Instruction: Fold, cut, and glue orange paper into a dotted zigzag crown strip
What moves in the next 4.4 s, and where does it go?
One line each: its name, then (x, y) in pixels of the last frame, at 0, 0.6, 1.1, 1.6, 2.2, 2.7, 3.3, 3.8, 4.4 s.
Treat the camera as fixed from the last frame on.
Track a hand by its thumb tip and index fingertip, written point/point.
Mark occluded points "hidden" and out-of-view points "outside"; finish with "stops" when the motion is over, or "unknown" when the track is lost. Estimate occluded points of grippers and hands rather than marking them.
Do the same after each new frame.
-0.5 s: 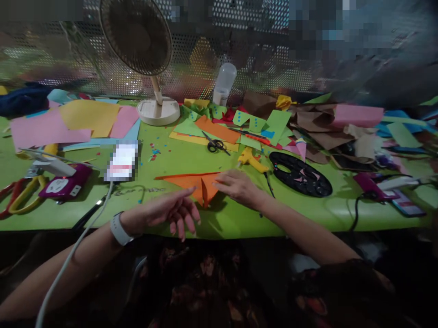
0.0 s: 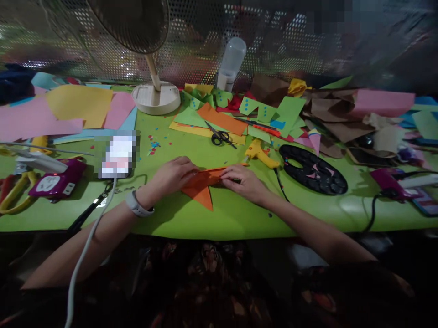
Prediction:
left hand: (195, 173)/(200, 172) (195, 174)/(199, 173) (197, 174)/(200, 172) (209, 198)/(210, 188) (206, 196)/(210, 186) (205, 192)/(208, 184) stops
right hand: (220, 181)/(219, 183) (214, 174)/(213, 173) (217, 179)/(212, 180) (215, 178)/(208, 175) (215, 176)/(211, 176) (214, 176)/(211, 176) (212, 178)/(209, 175) stops

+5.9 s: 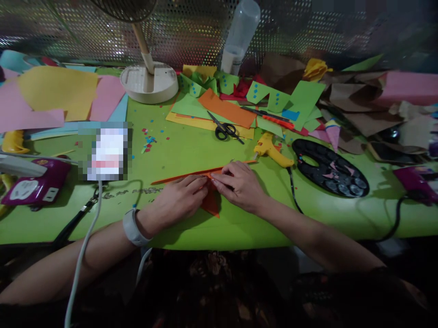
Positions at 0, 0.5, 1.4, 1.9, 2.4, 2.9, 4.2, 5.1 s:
folded orange paper: (211, 186) (210, 186) (214, 183) (214, 183) (214, 181) (219, 182) (218, 182) (214, 185)
left hand: (202, 194)/(207, 191) (202, 195)/(205, 193) (201, 195)/(212, 186) (202, 196)/(213, 187) (199, 196)/(215, 191) (203, 198)/(214, 194) (228, 195)/(206, 202) (201, 219)/(209, 179)
right hand: (215, 182)/(210, 177) (214, 181)/(210, 174) (221, 206)/(216, 186) (222, 206)/(216, 187) (223, 209)/(214, 186) (238, 186)/(240, 184) (224, 191)/(239, 192) (224, 197)/(240, 196)

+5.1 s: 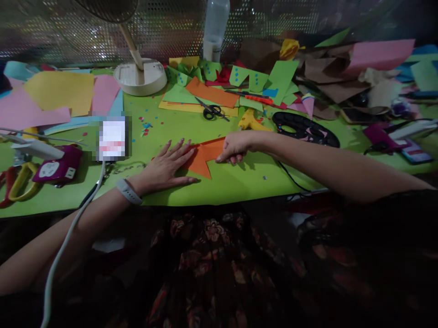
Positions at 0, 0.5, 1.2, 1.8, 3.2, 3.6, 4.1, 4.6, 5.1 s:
left hand: (196, 182)/(199, 150) (197, 183)/(197, 149) (195, 165)/(193, 166) (196, 164)/(200, 160) (196, 170)/(205, 157) stops
right hand: (214, 165)/(228, 164) (207, 166)/(215, 166) (213, 168)/(204, 161) (204, 161)/(207, 162) (210, 151)/(204, 151) stops

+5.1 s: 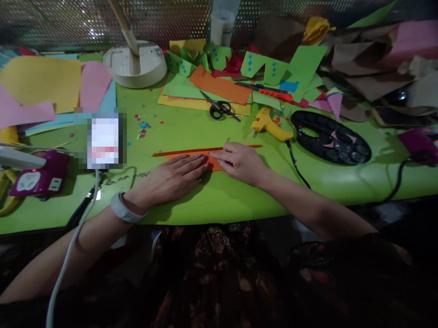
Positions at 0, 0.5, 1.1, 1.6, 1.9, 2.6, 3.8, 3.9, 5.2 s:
left hand: (199, 181)/(212, 165) (200, 183)/(211, 166) (200, 182)/(209, 166) (200, 182)/(209, 166) (200, 182)/(210, 166) (201, 187)/(205, 171) (202, 169)/(192, 176) (211, 174)/(198, 179) (200, 146)/(198, 143)
right hand: (219, 159)/(209, 155) (220, 158)/(210, 152) (220, 160)/(208, 155) (220, 160)/(208, 155) (219, 160)/(207, 153) (222, 167)/(213, 165) (219, 178)/(214, 174) (219, 178)/(213, 173) (228, 155)/(217, 146)

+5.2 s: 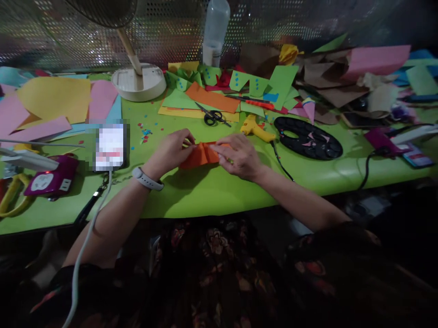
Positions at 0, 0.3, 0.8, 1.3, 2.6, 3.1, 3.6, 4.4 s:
folded orange paper: (203, 155) (194, 119) (200, 141) (201, 142) (203, 141) (199, 136) (204, 138) (204, 140)
left hand: (196, 148)/(194, 146) (180, 131)/(179, 118) (194, 138)/(195, 132) (196, 141)/(194, 134) (199, 139)/(199, 133) (196, 137)/(194, 140) (200, 144)/(201, 142) (201, 145)/(199, 133)
right hand: (220, 154)/(210, 147) (224, 127)/(224, 118) (195, 143)/(197, 139) (198, 138)/(201, 142) (201, 134)/(204, 137) (216, 137)/(207, 117) (214, 135)/(210, 134) (213, 134)/(214, 137)

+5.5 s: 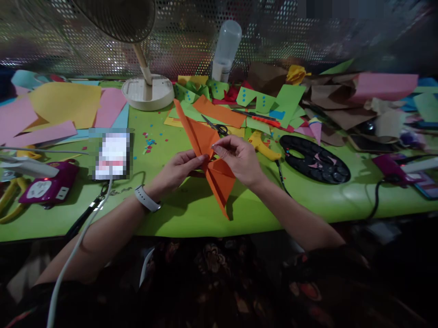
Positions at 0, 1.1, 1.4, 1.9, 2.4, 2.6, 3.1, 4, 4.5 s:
left hand: (207, 157)/(210, 159) (210, 163)/(215, 163) (211, 165)/(220, 162) (211, 166)/(221, 160) (211, 162)/(213, 165) (213, 162)/(215, 160) (214, 162)/(215, 156) (213, 164)/(216, 157) (208, 164)/(208, 152)
right hand: (212, 147)/(215, 149) (213, 148)/(216, 147) (213, 148)/(218, 147) (212, 147)/(217, 148) (212, 147)/(217, 149) (209, 149)/(215, 151) (208, 150)/(215, 144) (210, 153)/(211, 155) (216, 159)/(218, 159)

